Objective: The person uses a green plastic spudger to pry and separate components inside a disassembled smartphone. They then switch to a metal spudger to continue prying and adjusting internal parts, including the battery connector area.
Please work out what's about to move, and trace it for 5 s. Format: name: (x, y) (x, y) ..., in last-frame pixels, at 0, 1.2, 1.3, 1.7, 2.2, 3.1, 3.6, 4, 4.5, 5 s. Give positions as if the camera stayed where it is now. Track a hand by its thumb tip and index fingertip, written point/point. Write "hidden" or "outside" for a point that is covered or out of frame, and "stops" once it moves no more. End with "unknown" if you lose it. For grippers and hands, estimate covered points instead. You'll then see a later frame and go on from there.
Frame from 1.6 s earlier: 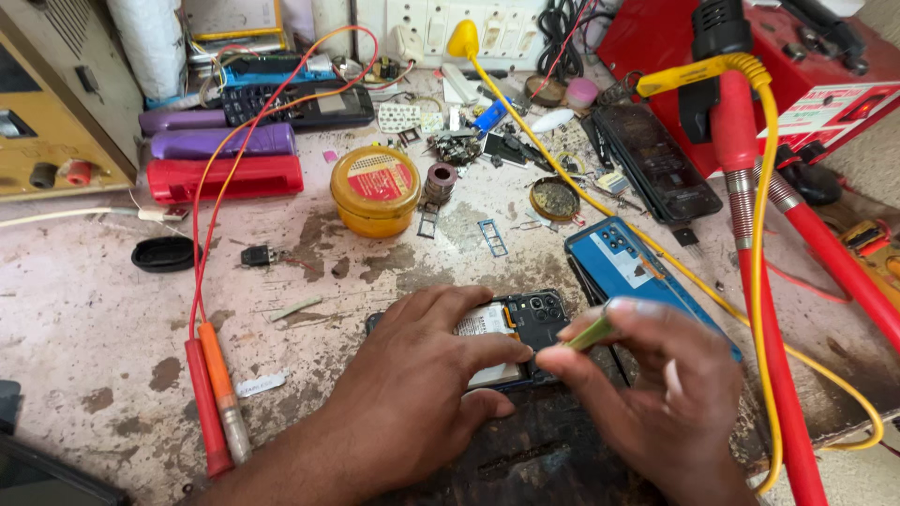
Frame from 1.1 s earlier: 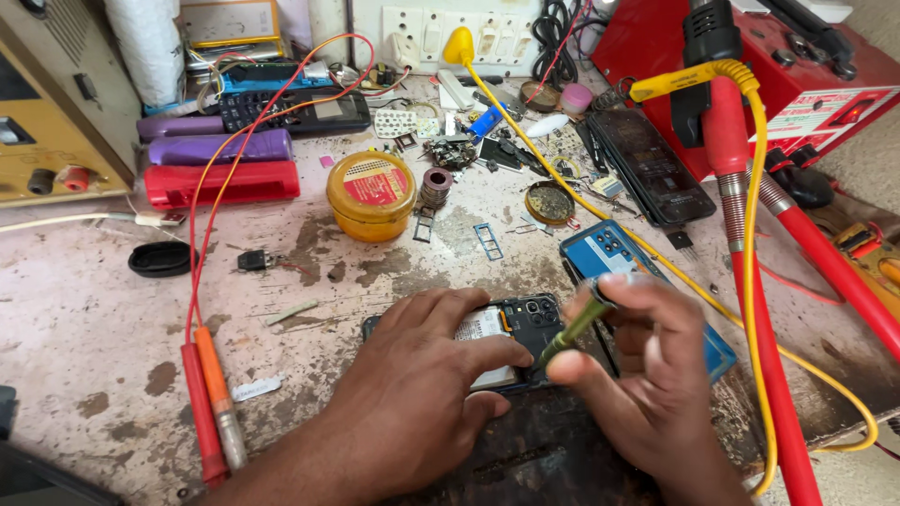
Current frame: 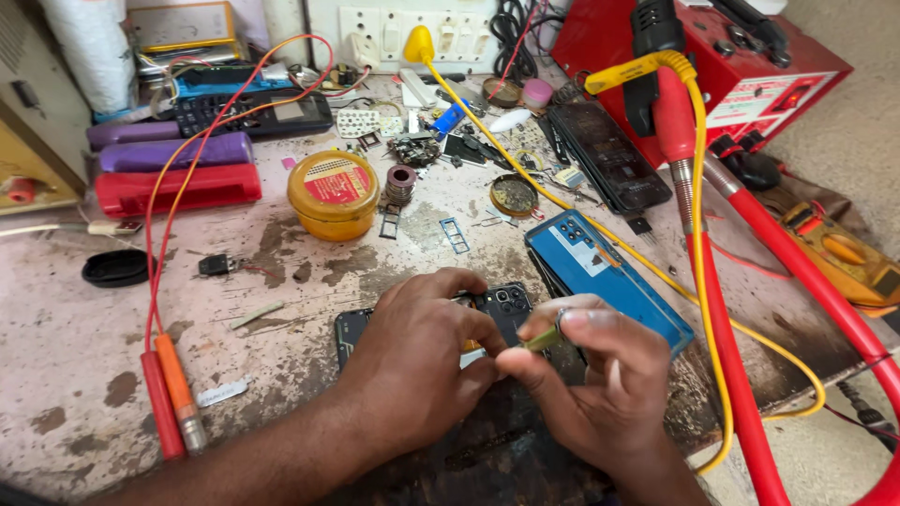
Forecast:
green precision screwdriver: (543, 340) (546, 317) (563, 312) (609, 289) (701, 274) (561, 287) (541, 293) (547, 301) (551, 303) (554, 297)
opened black smartphone: (439, 336) (445, 330) (446, 328) (444, 331) (447, 333) (444, 329) (442, 327) (446, 329) (447, 328) (455, 318)
left hand: (486, 374)/(499, 346) (495, 363)/(498, 349) (496, 360)/(498, 349) (494, 358)/(490, 362) (534, 243)/(541, 239) (502, 398)/(490, 281) (500, 396)/(493, 318) (503, 378)/(497, 334) (486, 343)/(500, 333) (494, 337)/(506, 326)
right hand: (508, 370)/(579, 322) (531, 356)/(593, 285) (538, 336)/(611, 275) (593, 311)/(683, 251) (672, 274)/(806, 259) (539, 313)/(613, 252) (514, 322)/(571, 264) (544, 321)/(587, 261) (553, 314)/(597, 262) (534, 329)/(596, 264)

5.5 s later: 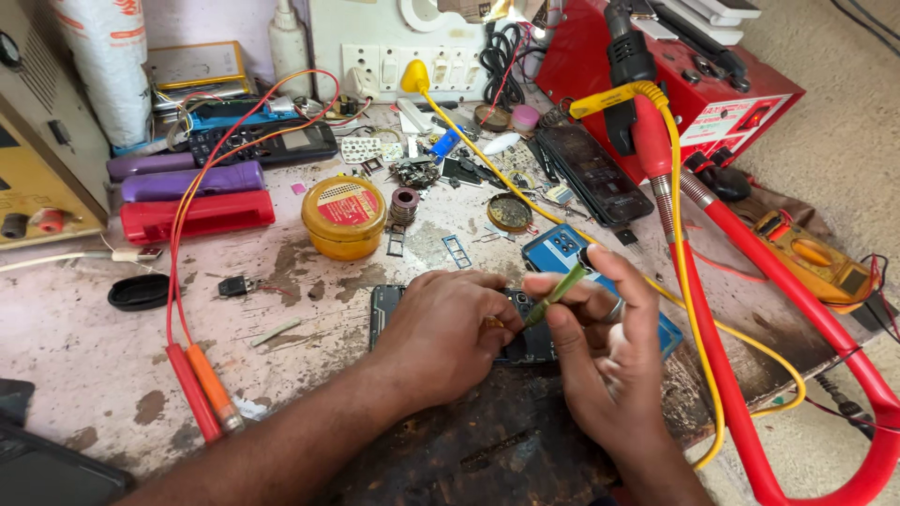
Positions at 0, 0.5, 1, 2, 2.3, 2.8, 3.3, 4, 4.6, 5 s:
green precision screwdriver: (554, 297) (556, 298) (562, 299) (658, 272) (605, 287) (587, 294) (582, 298) (582, 302) (585, 308) (601, 312)
opened black smartphone: (463, 325) (461, 325) (462, 329) (467, 329) (458, 321) (445, 319) stops
left hand: (502, 340)/(513, 330) (513, 346)/(518, 328) (507, 344)/(509, 337) (542, 272)/(543, 279) (518, 379)/(512, 305) (497, 376)/(505, 306) (509, 380)/(520, 334) (545, 356)/(542, 327) (540, 357)/(539, 337) (539, 358)/(538, 338)
right hand: (549, 316)/(592, 253) (548, 323)/(592, 265) (540, 326)/(592, 266) (622, 285)/(732, 247) (570, 302)/(645, 255) (555, 319)/(617, 264) (549, 323)/(616, 265) (573, 324)/(616, 280) (574, 333)/(612, 287) (570, 323)/(643, 288)

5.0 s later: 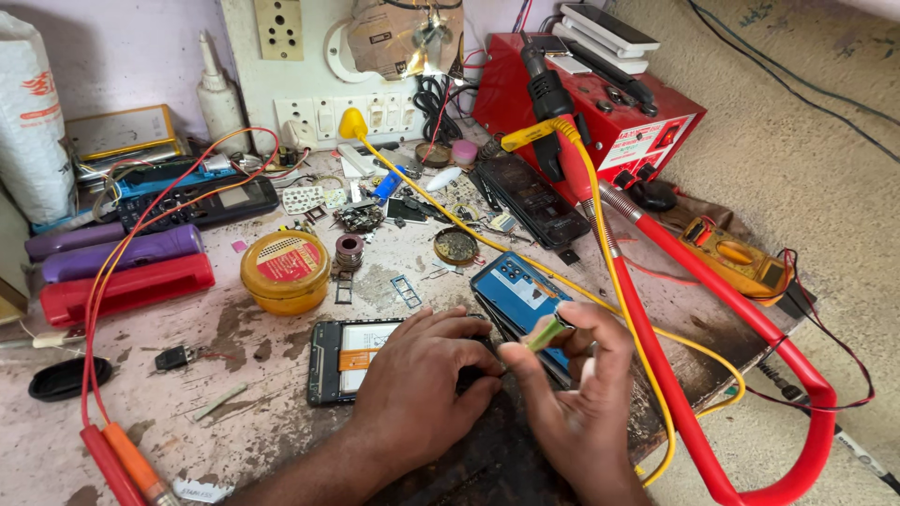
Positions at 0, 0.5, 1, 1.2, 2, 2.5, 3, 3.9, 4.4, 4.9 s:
green precision screwdriver: (541, 336) (526, 339) (534, 337) (535, 338) (601, 317) (618, 308) (539, 317) (522, 317) (513, 319) (520, 328)
opened black smartphone: (404, 360) (406, 360) (407, 357) (407, 358) (406, 359) (399, 359) (412, 378) (412, 375) (404, 371) (402, 373)
left hand: (493, 388)/(491, 369) (496, 384)/(495, 363) (492, 385)/(493, 370) (493, 386)/(494, 371) (502, 370)/(494, 362) (509, 325)/(522, 316) (467, 431)/(460, 304) (464, 432)/(480, 364) (471, 415)/(477, 367) (481, 370)/(492, 361)
right hand: (515, 351)/(574, 308) (498, 367)/(553, 313) (527, 364)/(561, 312) (526, 357)/(562, 304) (588, 324)/(657, 290) (608, 304)/(683, 286) (532, 327)/(582, 279) (511, 333)/(544, 283) (522, 330)/(541, 275) (530, 335)/(549, 288)

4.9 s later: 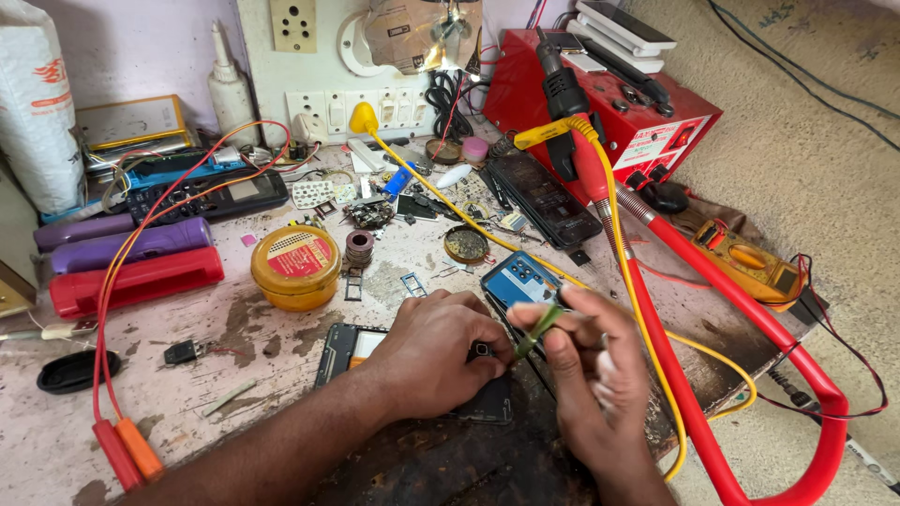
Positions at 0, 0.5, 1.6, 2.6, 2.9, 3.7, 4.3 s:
green precision screwdriver: (536, 332) (616, 305) (624, 304) (622, 306) (620, 307) (589, 301) (547, 305)
left hand: (494, 372)/(505, 364) (502, 373)/(506, 371) (516, 369)/(502, 344) (497, 357)/(501, 354) (502, 372)/(499, 368) (490, 329)/(494, 300) (485, 446)/(469, 302)
right hand: (545, 339)/(567, 293) (604, 305)/(672, 272) (609, 303)/(684, 273) (607, 303)/(684, 274) (605, 303)/(683, 273) (575, 305)/(645, 265) (533, 317)/(586, 271)

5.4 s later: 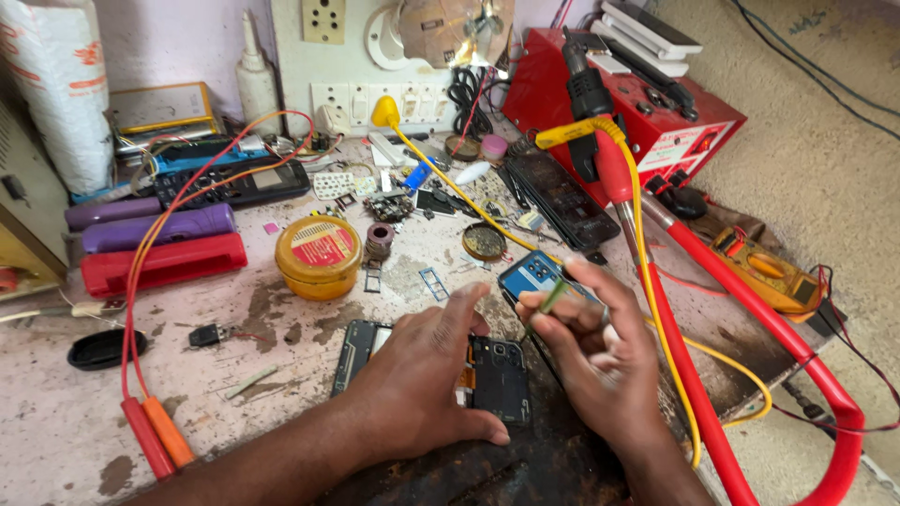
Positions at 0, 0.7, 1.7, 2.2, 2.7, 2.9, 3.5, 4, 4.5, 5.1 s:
green precision screwdriver: (548, 302) (554, 299) (560, 299) (638, 293) (565, 299) (533, 303) (510, 291) (513, 291) (509, 282) (510, 294)
left hand: (505, 445)/(481, 283) (470, 358)/(487, 300) (520, 350)/(518, 348) (533, 316)/(546, 307) (490, 397)/(476, 321) (479, 452)/(468, 280) (479, 449)/(457, 274) (479, 448)/(465, 285) (489, 369)/(477, 324) (474, 347)/(473, 333)
right hand: (538, 322)/(573, 261) (547, 316)/(588, 260) (531, 329)/(589, 263) (626, 288)/(714, 261) (558, 311)/(615, 260) (529, 314)/(574, 263) (503, 309)/(540, 253) (508, 304)/(547, 247) (490, 309)/(540, 246) (494, 309)/(542, 249)

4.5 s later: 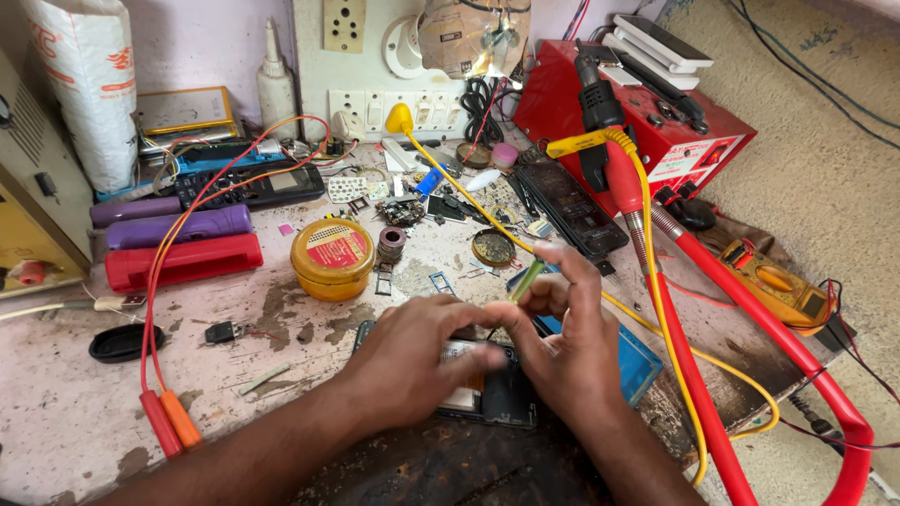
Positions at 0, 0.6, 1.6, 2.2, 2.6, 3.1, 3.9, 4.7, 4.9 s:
green precision screwdriver: (520, 288) (521, 300) (528, 302) (524, 304) (523, 304) (524, 298) (563, 290) stops
left hand: (499, 372)/(488, 328) (484, 350)/(483, 337) (491, 347)/(484, 338) (488, 351)/(486, 335) (490, 347)/(484, 336) (474, 332)/(486, 330) (474, 352)/(484, 342) (473, 355)/(480, 346) (488, 354)/(481, 350)
right hand: (501, 313)/(551, 253) (504, 314)/(553, 257) (496, 330)/(558, 263) (514, 323)/(558, 263) (506, 330)/(556, 271) (505, 331)/(553, 267) (556, 305)/(611, 252) (558, 302)/(616, 253) (559, 302)/(619, 252)

